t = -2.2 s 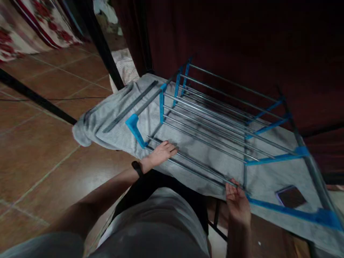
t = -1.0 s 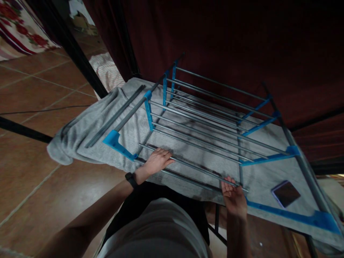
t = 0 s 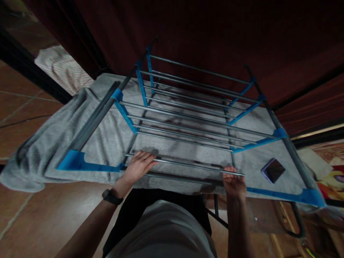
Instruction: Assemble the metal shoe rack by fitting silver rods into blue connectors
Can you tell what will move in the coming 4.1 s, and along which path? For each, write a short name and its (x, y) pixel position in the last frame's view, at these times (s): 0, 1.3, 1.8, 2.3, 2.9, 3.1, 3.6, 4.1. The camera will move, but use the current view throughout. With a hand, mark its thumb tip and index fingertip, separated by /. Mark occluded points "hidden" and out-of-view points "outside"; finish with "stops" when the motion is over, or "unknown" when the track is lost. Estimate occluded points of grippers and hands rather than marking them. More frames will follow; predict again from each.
silver metal rod: (185, 164) (178, 164) (179, 163) (178, 163) (180, 162) (180, 163) (179, 164) (178, 160)
left hand: (157, 163)/(156, 160) (152, 158)/(146, 161) (156, 164)/(153, 158) (152, 160)/(151, 157) (156, 162)/(154, 158) (157, 163)/(155, 157) (157, 163)/(154, 159) (154, 159)/(154, 158)
right hand: (240, 174)/(235, 171) (242, 170)/(238, 174) (240, 170)/(240, 175) (240, 170)/(238, 171) (243, 172)/(240, 173) (242, 172)/(239, 172) (242, 171)/(239, 172) (219, 164)/(220, 163)

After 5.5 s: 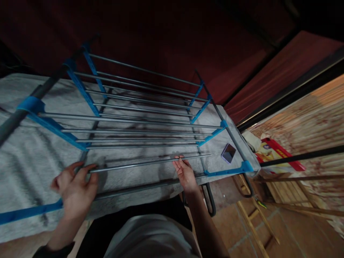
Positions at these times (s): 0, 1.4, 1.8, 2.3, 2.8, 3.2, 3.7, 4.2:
silver metal rod: (153, 162) (121, 175) (109, 135) (159, 159) (155, 162) (156, 162) (155, 167) (159, 174)
left hand: (95, 172)/(94, 166) (154, 170)/(149, 150) (137, 149)/(128, 123) (160, 163)/(163, 154) (158, 165)/(161, 157) (144, 168)/(143, 163) (140, 177)/(141, 170) (137, 188)/(136, 180)
right hand: (180, 160)/(182, 159) (168, 160)/(168, 159) (151, 166)/(147, 167) (176, 161)/(176, 160) (192, 157)/(193, 155) (197, 155)/(198, 158) (200, 155)/(200, 156) (199, 164)/(198, 166)

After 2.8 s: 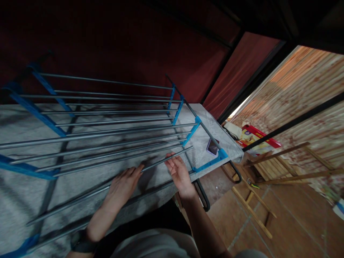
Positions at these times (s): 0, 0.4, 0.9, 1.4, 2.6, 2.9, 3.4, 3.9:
silver metal rod: (136, 173) (138, 172) (137, 177) (142, 183) (135, 181) (138, 180) (142, 181) (143, 181)
left hand: (140, 175)/(143, 166) (126, 181)/(125, 177) (122, 193)/(123, 184) (118, 205)/(118, 197) (123, 190)/(124, 187) (123, 189)/(125, 189) (119, 198)/(123, 192) (121, 197)/(122, 193)
right hand: (173, 159)/(174, 156) (179, 155)/(180, 158) (182, 155)/(182, 155) (182, 163)/(182, 165) (167, 167)/(168, 166) (166, 168)/(168, 166) (171, 166)/(171, 165) (176, 167)/(174, 164)

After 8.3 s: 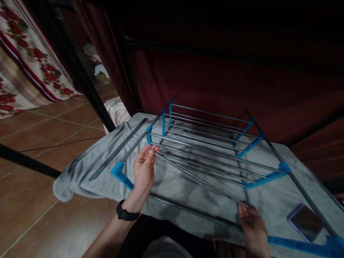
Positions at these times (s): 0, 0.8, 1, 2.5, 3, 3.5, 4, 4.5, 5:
silver metal rod: (199, 180) (191, 169) (188, 165) (201, 172) (193, 178) (194, 184) (197, 185) (200, 189) (202, 189)
left hand: (153, 151)/(151, 147) (152, 140)/(157, 136) (164, 141)/(167, 138) (184, 176)/(189, 171) (170, 181)/(177, 175) (167, 179)/(173, 174) (156, 174)/(158, 171) (155, 174)/(154, 168) (155, 171)/(154, 170)

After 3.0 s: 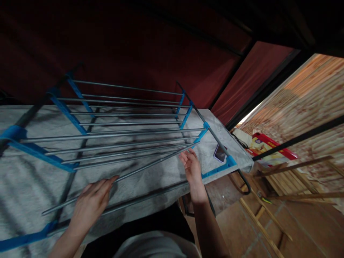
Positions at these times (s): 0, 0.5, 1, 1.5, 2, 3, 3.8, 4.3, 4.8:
silver metal rod: (138, 171) (143, 175) (147, 173) (152, 175) (153, 175) (146, 172) (151, 172) stops
left hand: (108, 190)/(118, 178) (103, 190)/(112, 180) (82, 195)/(87, 187) (80, 196)/(77, 188) (77, 192)/(77, 190) (81, 189)/(77, 189) unknown
right hand: (188, 154)/(190, 150) (193, 160)/(199, 154) (194, 162)/(200, 158) (197, 163)/(201, 159) (197, 161)/(198, 161) (192, 158)/(192, 160) stops

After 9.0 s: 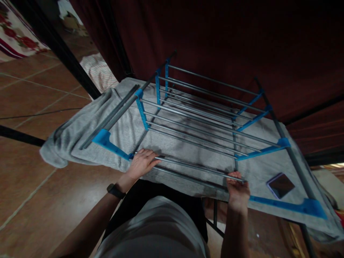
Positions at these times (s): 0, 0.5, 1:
silver metal rod: (188, 166) (186, 164) (182, 162)

